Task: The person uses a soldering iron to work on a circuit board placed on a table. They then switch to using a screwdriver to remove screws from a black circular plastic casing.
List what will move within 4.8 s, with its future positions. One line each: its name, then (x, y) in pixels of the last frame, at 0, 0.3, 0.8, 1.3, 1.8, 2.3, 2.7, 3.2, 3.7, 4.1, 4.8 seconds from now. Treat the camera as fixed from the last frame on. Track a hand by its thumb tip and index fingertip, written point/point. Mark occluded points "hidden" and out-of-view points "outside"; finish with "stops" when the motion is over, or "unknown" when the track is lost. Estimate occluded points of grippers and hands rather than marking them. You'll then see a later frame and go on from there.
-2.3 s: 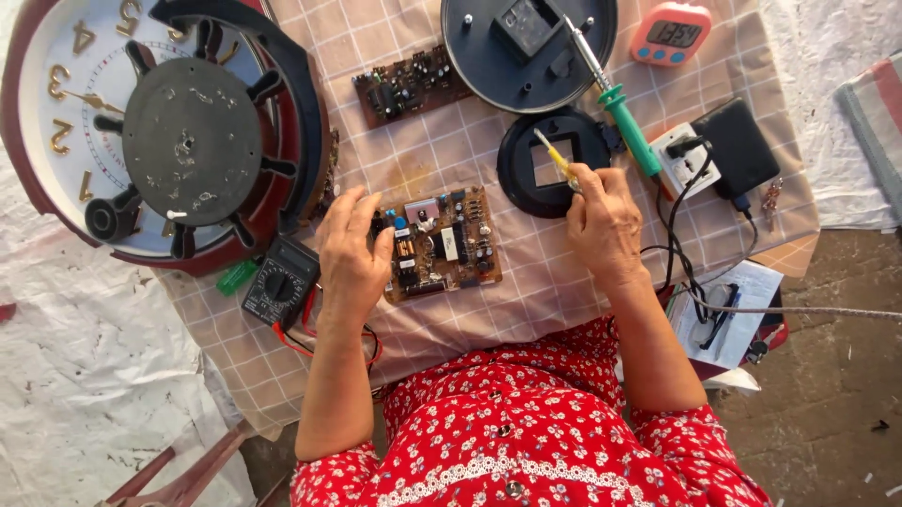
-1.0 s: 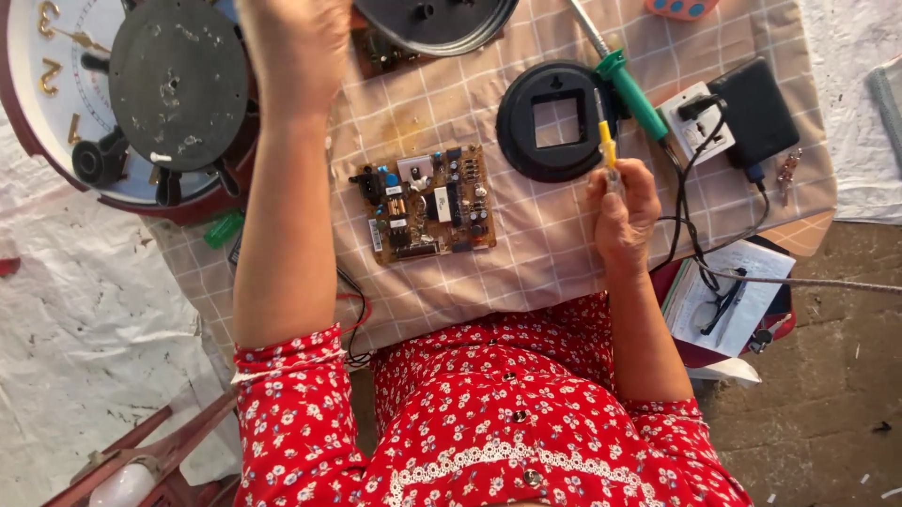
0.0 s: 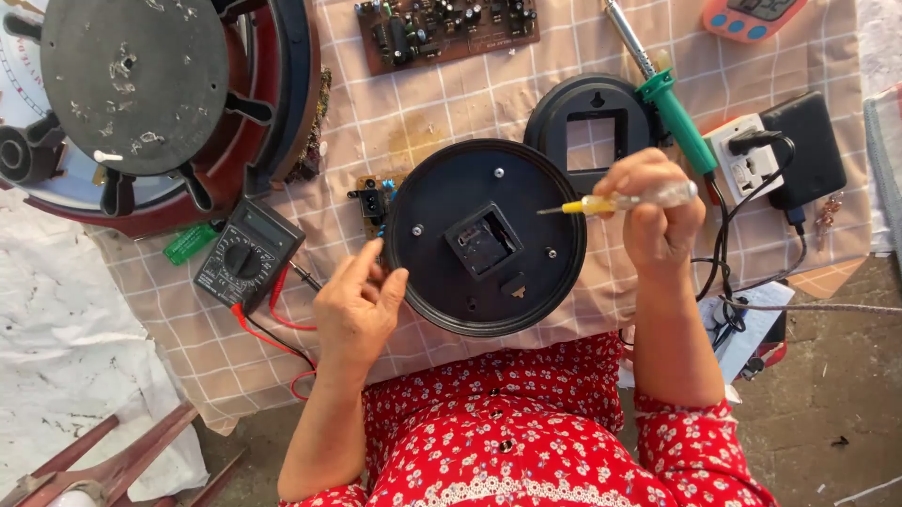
black circular plastic casing: (485, 238) (485, 236) (488, 246) (481, 246) (487, 259) (487, 259) (487, 259) (487, 259) (487, 259) (487, 259) (480, 232)
clear and yellow screwdriver: (620, 201) (584, 188) (431, 224) (421, 229) (416, 233) (404, 248) (407, 249) (411, 244) (410, 255) (406, 256) (406, 248)
left hand: (401, 269)/(384, 243) (391, 218)/(380, 188) (385, 211)/(393, 188) (374, 221)/(381, 194) (427, 254)/(419, 197) (417, 259)/(396, 253) (435, 267)/(424, 225) (432, 272)/(426, 222) (431, 269)/(405, 250) (434, 260)/(400, 249) (398, 242)/(369, 232)
right hand: (653, 220)/(621, 195) (602, 203)/(576, 177) (428, 229)/(422, 218) (416, 238)/(410, 222) (405, 253)/(414, 226) (409, 258)/(397, 218) (406, 256)/(409, 248) (406, 258)/(423, 241) (504, 355)/(502, 325) (606, 336)/(593, 322) (580, 302)/(561, 298)

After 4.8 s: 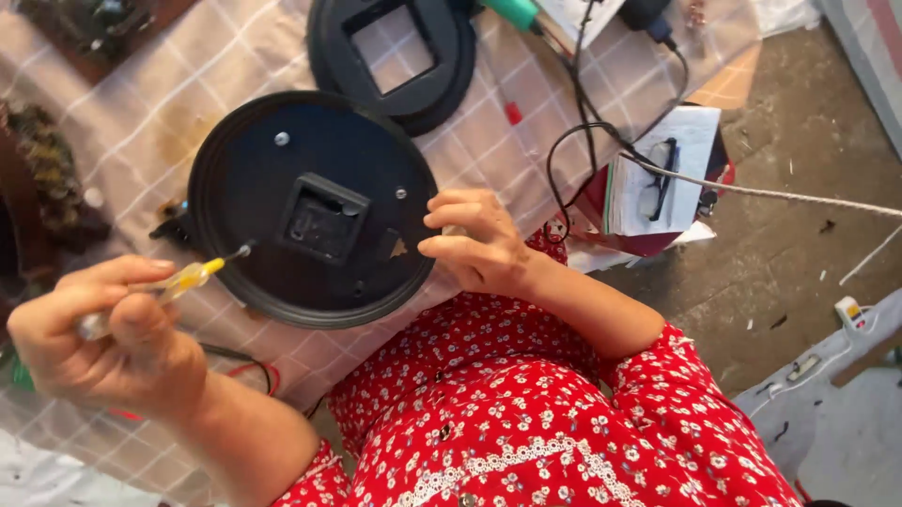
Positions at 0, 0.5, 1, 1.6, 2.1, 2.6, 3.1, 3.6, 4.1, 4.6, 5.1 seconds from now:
clear and yellow screwdriver: (169, 289) (173, 289) (134, 307) (147, 310) (151, 315) (164, 310) (129, 288) (233, 258) (226, 271) (107, 182) (119, 186)
left hand: (133, 294)/(111, 292) (155, 310)/(122, 294) (149, 314)/(137, 282) (185, 306)/(147, 310) (199, 298)/(149, 304) (209, 293)/(158, 303) (164, 292)/(137, 297) (241, 258)/(228, 251) (242, 265)/(232, 274) (159, 177)/(141, 159) (162, 179)/(150, 167)
right hand: (441, 240)/(420, 245) (451, 245)/(434, 244) (443, 226)/(423, 238) (439, 219)/(420, 234) (436, 220)/(415, 235) (441, 219)/(417, 234) (439, 217)/(416, 233) (441, 216)/(417, 234) (437, 221)/(416, 240) stops

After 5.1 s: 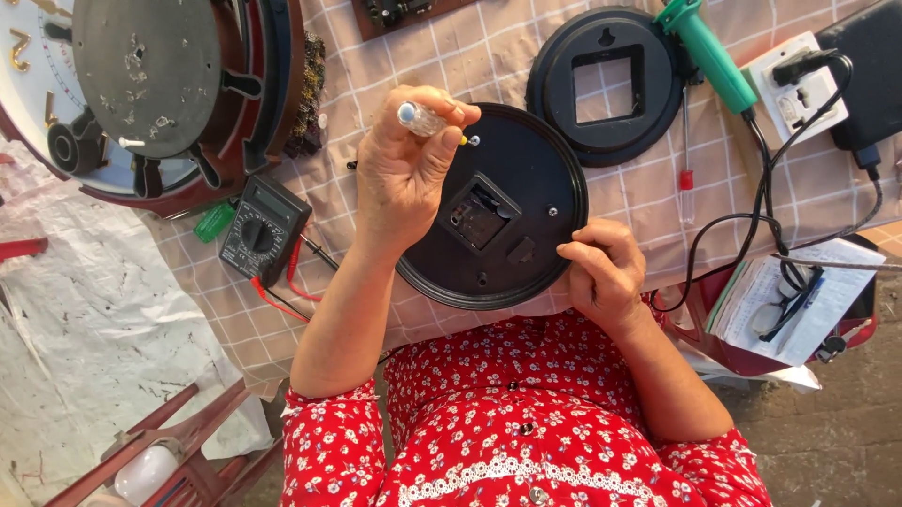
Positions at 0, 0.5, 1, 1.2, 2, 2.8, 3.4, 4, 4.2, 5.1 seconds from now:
black circular plastic casing: (486, 207) (484, 209) (481, 211) (480, 215) (475, 223) (471, 228) (471, 228) (475, 231) (467, 229) (461, 229)
clear and yellow screwdriver: (427, 121) (433, 116) (439, 111) (441, 102) (431, 115) (395, 145) (380, 149) (453, 176) (503, 195) (520, 209)
left hand: (454, 127)/(453, 116) (461, 122)/(459, 115) (482, 116)/(466, 86) (451, 116)/(471, 70) (431, 127)/(460, 103) (429, 145)/(399, 122) (386, 160)/(401, 118) (456, 186)/(469, 163) (516, 211)/(526, 189) (542, 225)/(549, 203)

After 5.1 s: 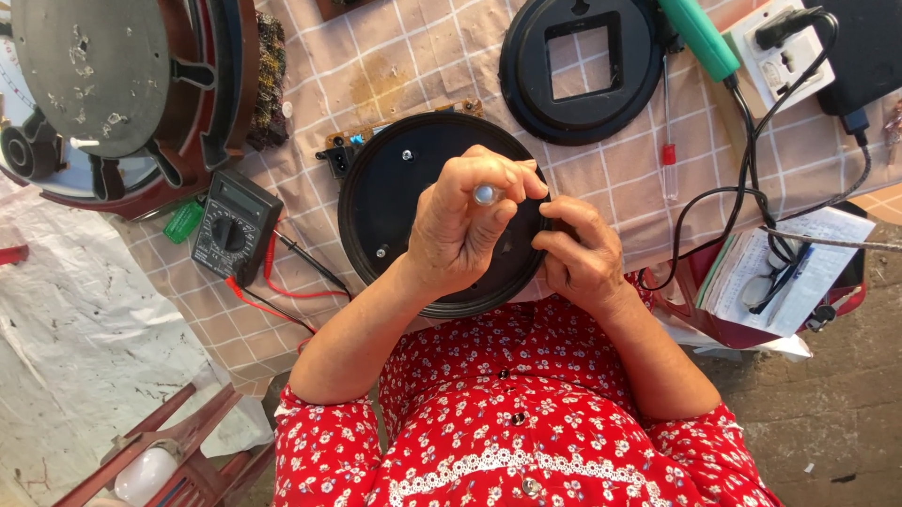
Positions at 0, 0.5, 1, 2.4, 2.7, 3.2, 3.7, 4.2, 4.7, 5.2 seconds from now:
clear and yellow screwdriver: (488, 194) (487, 202) (466, 196) (496, 189) (486, 203) (486, 173) (462, 190) (470, 187) (387, 174) (417, 176)
left hand: (510, 211)/(518, 187) (524, 223)/(532, 176) (496, 219)/(508, 177) (529, 204)/(503, 182) (516, 210)/(526, 138) (491, 193)/(520, 137) (508, 195)/(505, 166) (493, 181)/(489, 179) (389, 174)/(394, 156) (421, 168)/(419, 160)
right hand: (556, 234)/(536, 245) (537, 239)/(519, 242) (543, 238)/(527, 247) (544, 231)/(528, 239) stops

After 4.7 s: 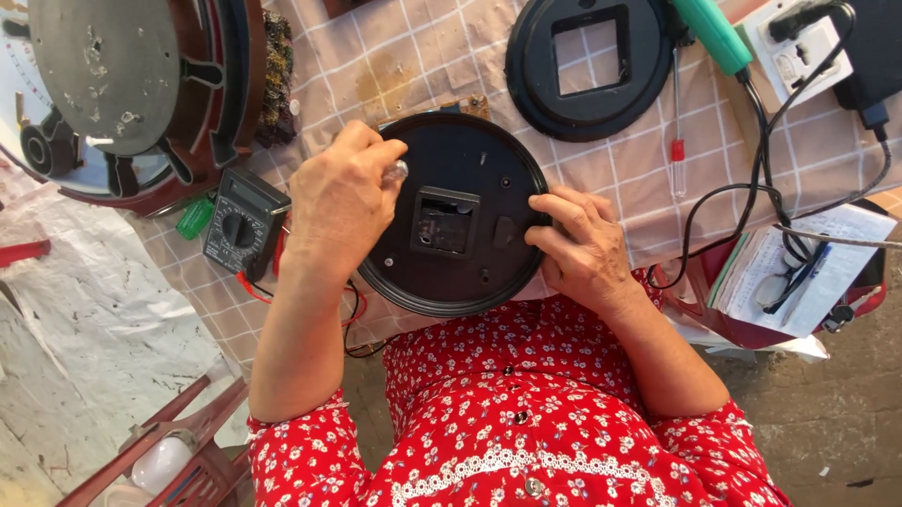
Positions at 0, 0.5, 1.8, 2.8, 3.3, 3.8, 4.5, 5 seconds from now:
black circular plastic casing: (448, 215) (452, 215) (480, 178) (440, 185) (459, 200) (485, 113) (466, 139) (466, 139)
clear and yellow screwdriver: (395, 172) (424, 174) (307, 267) (397, 277) (433, 273) (520, 203) (455, 230) (452, 235)
left hand: (397, 172)/(402, 153) (428, 166)/(426, 158) (323, 266)/(328, 228) (420, 278)/(428, 254) (369, 239)/(341, 202) (374, 164)/(355, 115) (425, 207)/(432, 178) (449, 239)/(465, 207)
right hand: (550, 231)/(531, 239) (548, 228)/(530, 240) (527, 194)/(541, 193) (368, 305)/(373, 269) (439, 275)/(445, 272) (551, 251)/(605, 229) (471, 212)/(469, 222) (450, 220)/(448, 229)

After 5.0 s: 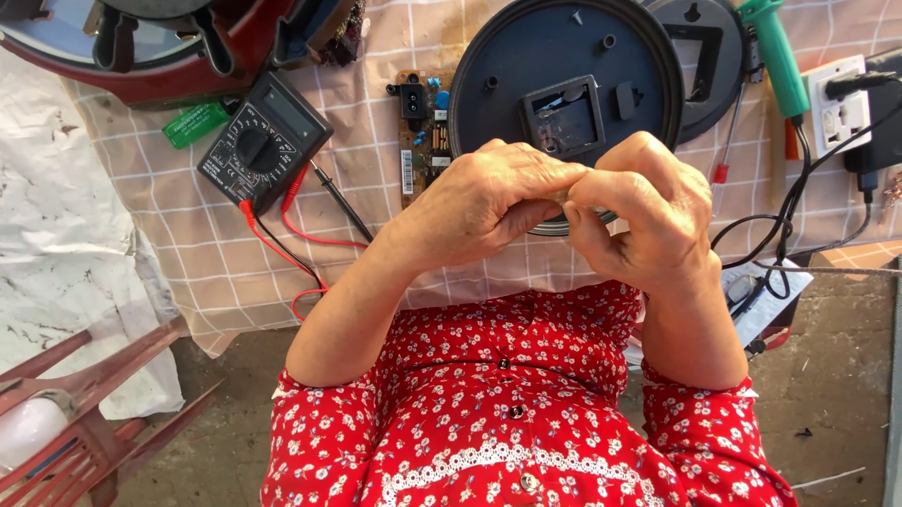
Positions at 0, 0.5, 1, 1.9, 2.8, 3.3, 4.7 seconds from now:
clear and yellow screwdriver: (571, 201) (561, 199) (576, 204) (575, 201) (548, 198) (550, 200) (689, 204)
left hand: (559, 206)/(589, 175) (558, 207)/(585, 181) (555, 208)/(579, 183) (563, 208)/(570, 190) (567, 219)/(574, 191) (563, 211)/(578, 188) (519, 191)/(515, 195)
right hand: (578, 184)/(579, 193) (575, 184)/(570, 196) (556, 207)/(572, 184) (574, 214)/(575, 185) (571, 207)/(561, 198) (573, 222)/(564, 181) (717, 219)/(728, 201)

